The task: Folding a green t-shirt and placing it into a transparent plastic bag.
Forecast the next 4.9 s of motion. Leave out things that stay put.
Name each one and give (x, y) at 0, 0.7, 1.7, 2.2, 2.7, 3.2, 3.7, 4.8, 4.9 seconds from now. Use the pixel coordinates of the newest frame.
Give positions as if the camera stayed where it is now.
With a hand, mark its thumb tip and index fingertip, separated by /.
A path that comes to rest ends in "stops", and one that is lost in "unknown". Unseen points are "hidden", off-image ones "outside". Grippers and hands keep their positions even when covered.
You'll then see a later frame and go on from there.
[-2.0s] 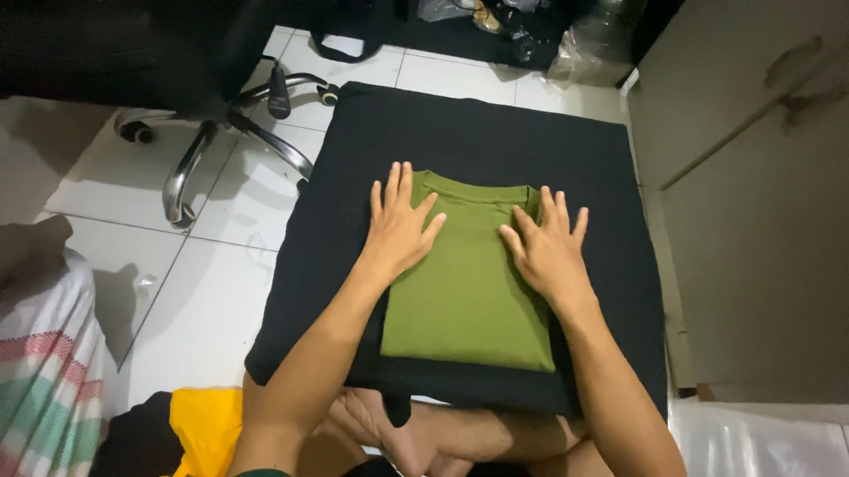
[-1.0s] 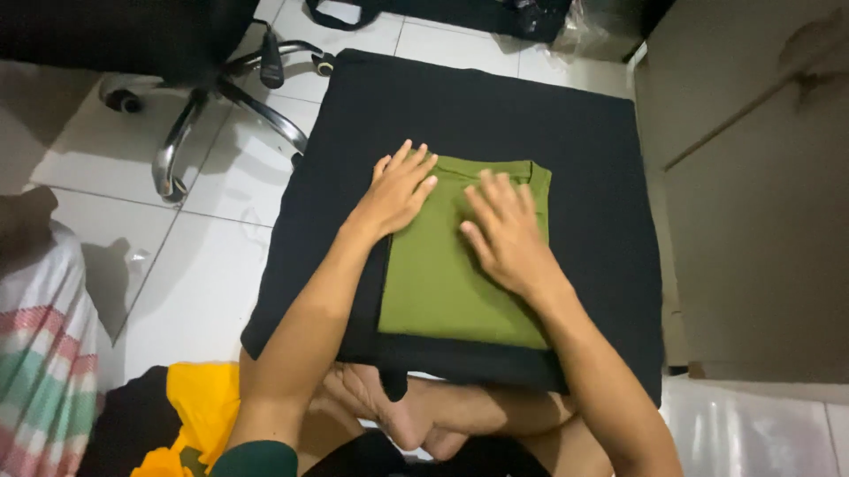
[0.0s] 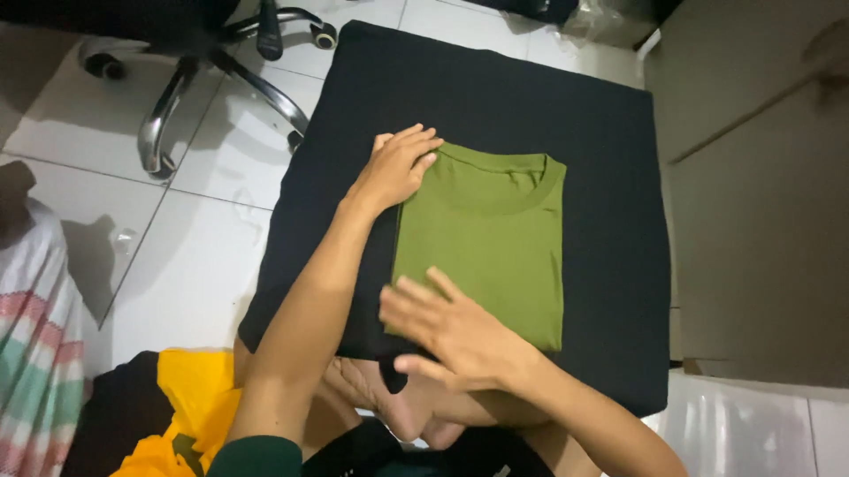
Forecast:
left hand: (431, 160)/(439, 144) (495, 237)/(491, 198) (491, 238)/(495, 201) (539, 342)/(556, 304) (547, 374)/(572, 343) (478, 204)/(462, 162) (478, 198)/(462, 159) (467, 181)/(459, 158) (469, 192)/(470, 170)
right hand: (402, 363)/(385, 315) (500, 278)/(526, 245) (549, 193)/(566, 173) (548, 181)/(554, 185) (557, 182)/(562, 183) (477, 225)/(520, 192) (501, 210)/(534, 184) (519, 188)/(534, 166) (502, 207)/(510, 174)

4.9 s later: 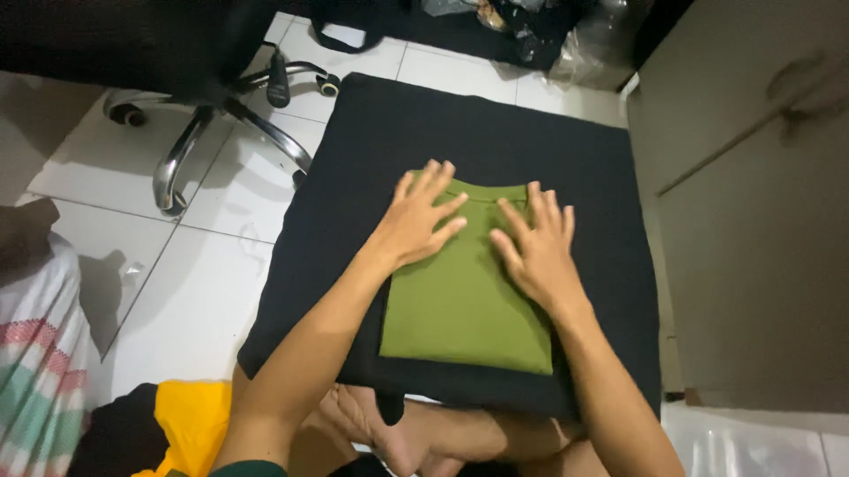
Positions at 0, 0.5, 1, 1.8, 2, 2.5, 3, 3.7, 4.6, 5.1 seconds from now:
left hand: (462, 222)/(463, 200) (447, 214)/(452, 195) (431, 197)/(399, 193) (422, 191)/(415, 179) (421, 197)/(417, 183) (424, 189)/(419, 177) (425, 189)/(418, 177) (506, 269)/(515, 243) (507, 258)/(511, 242) (407, 177)/(387, 175)
right hand: (494, 235)/(501, 204) (510, 229)/(516, 207) (517, 229)/(546, 229) (510, 230)/(524, 211) (430, 277)/(423, 262) (385, 399)/(371, 374) (382, 348)/(386, 341) (530, 366)/(526, 333) (553, 253)/(550, 249) (533, 226)/(543, 231)

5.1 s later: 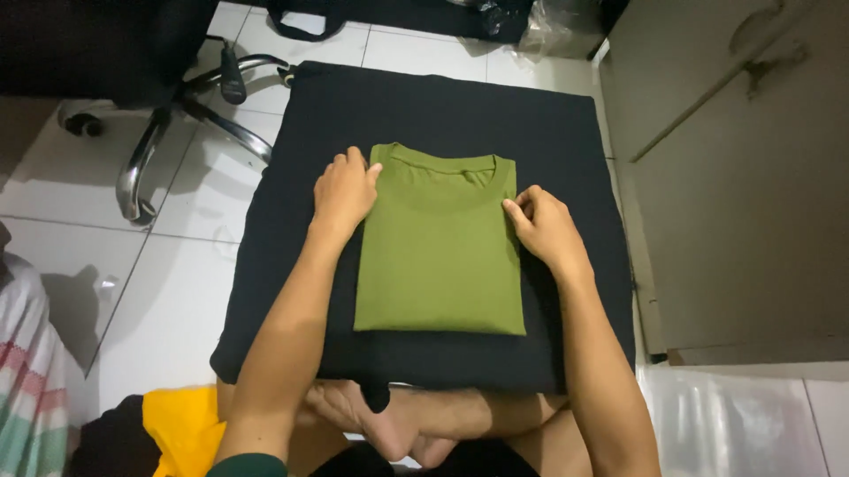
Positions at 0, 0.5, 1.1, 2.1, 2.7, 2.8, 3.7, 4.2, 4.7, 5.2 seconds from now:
left hand: (378, 169)/(358, 168) (380, 169)/(369, 174) (380, 171)/(370, 177) (377, 169)/(368, 177) (376, 168)/(367, 178) (379, 168)/(368, 178) (388, 173)/(381, 159) (389, 169)/(381, 156) (432, 197)/(413, 167) (426, 185)/(412, 158)
right hand: (507, 207)/(518, 211) (519, 202)/(525, 204) (525, 207)/(532, 199) (516, 201)/(533, 193) (499, 215)/(525, 181) (511, 202)/(531, 175) (376, 337)/(368, 323) (388, 310)/(377, 299) (460, 203)/(500, 179) (482, 185)/(513, 160)

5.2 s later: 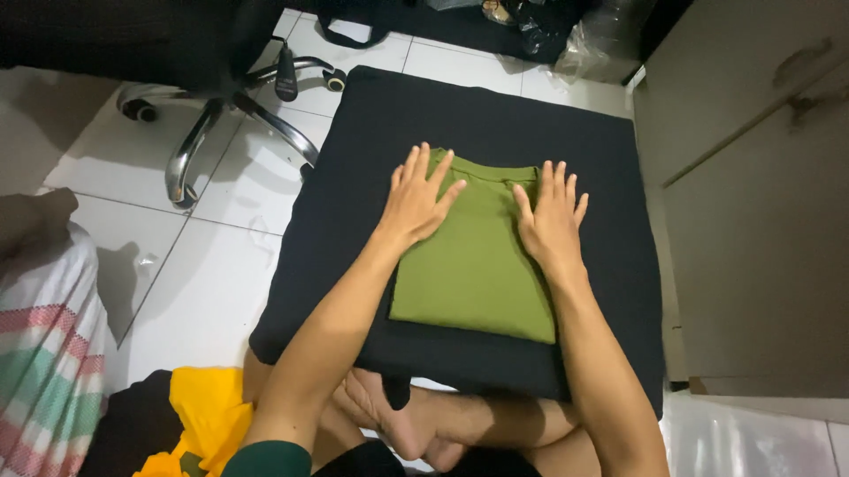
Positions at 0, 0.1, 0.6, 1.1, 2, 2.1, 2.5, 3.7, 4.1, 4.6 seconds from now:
transparent plastic bag: hidden hidden hidden (732, 448) (732, 448) (732, 448) (732, 448) (484, 188) (516, 179) (510, 160)
left hand: (463, 181)/(449, 155) (445, 160)/(428, 129) (453, 216)/(438, 181) (428, 299)/(429, 258) outside/(579, 471) outside (609, 451)/(668, 454) (375, 133)/(356, 89) (451, 173)/(448, 150) (474, 221)/(466, 210)
right hand: (517, 186)/(548, 164) (517, 190)/(545, 167) (495, 236)/(521, 198) (486, 325)/(499, 287) (648, 476)/(663, 464) outside/(654, 466) (648, 476)/(654, 467) (483, 314)/(491, 268) (465, 226)/(479, 205) (506, 261)/(510, 202)

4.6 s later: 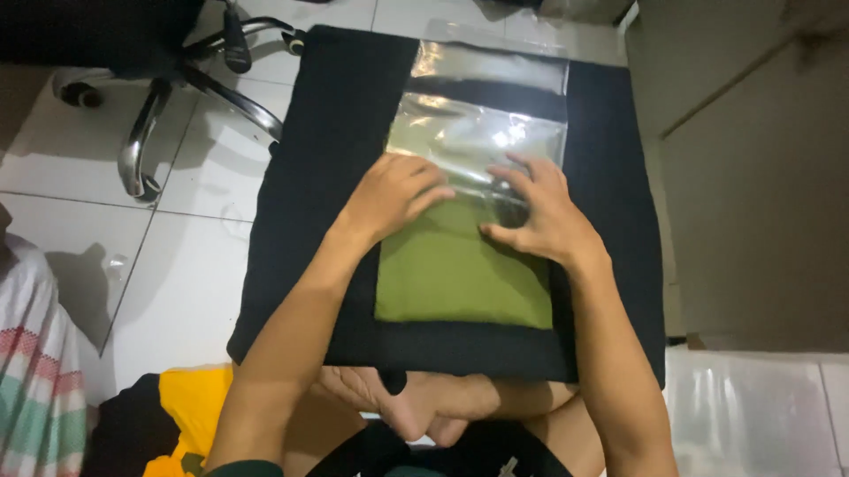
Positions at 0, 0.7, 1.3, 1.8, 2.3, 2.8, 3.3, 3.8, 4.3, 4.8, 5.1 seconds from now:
transparent plastic bag: (483, 122) (483, 119) (472, 119) (480, 122) (512, 134) (526, 152) (548, 180) (569, 195) (580, 189) (565, 182) (556, 154)
left hand: (449, 196)/(440, 183) (440, 185)/(442, 169) (441, 172)/(440, 160) (452, 182)/(458, 171) (477, 194)/(485, 191) (511, 227)/(512, 227) (525, 255)/(528, 256) (530, 288)/(547, 286) (510, 249)/(531, 243) (519, 240)/(528, 239) (488, 198)/(501, 199)
right hand: (487, 235)/(486, 170) (499, 191)/(500, 176) (448, 233)/(438, 205) (461, 202)/(467, 179) (501, 193)/(502, 183) (514, 205)/(516, 149) (520, 177)/(541, 169) (536, 158)/(591, 106) (529, 169)/(586, 115) (544, 158)/(602, 137) (523, 173)/(554, 125)

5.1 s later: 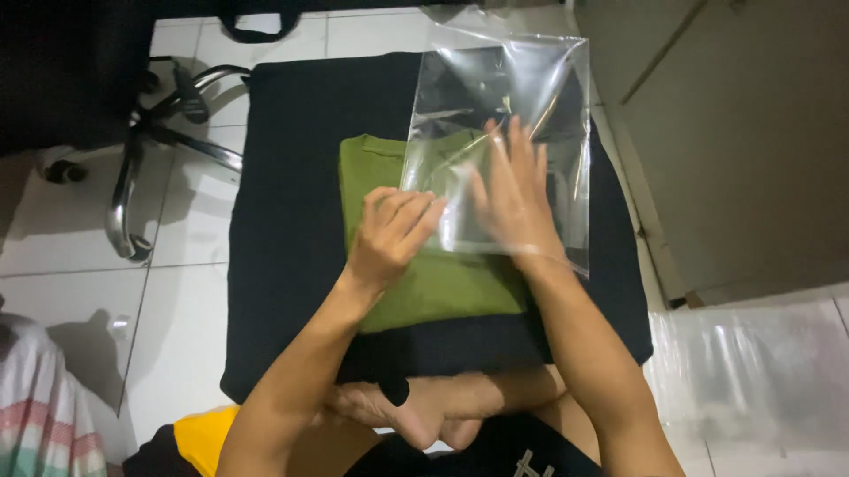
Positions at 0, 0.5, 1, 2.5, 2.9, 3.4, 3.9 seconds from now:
transparent plastic bag: (499, 148) (456, 145) (438, 150) (468, 149) (407, 154) (388, 139) (347, 135)
left hand: (435, 203)/(447, 202) (386, 190)/(414, 184) (402, 196)/(421, 197) (416, 203)/(429, 198) (354, 193)/(366, 178) (332, 166)/(336, 151) (291, 156)/(291, 156)
right hand: (474, 172)/(492, 122) (433, 199)/(449, 158) (440, 211)/(445, 154) (444, 178)/(467, 122) (404, 212)/(425, 164) (402, 209)/(410, 181) (388, 222)/(376, 209)

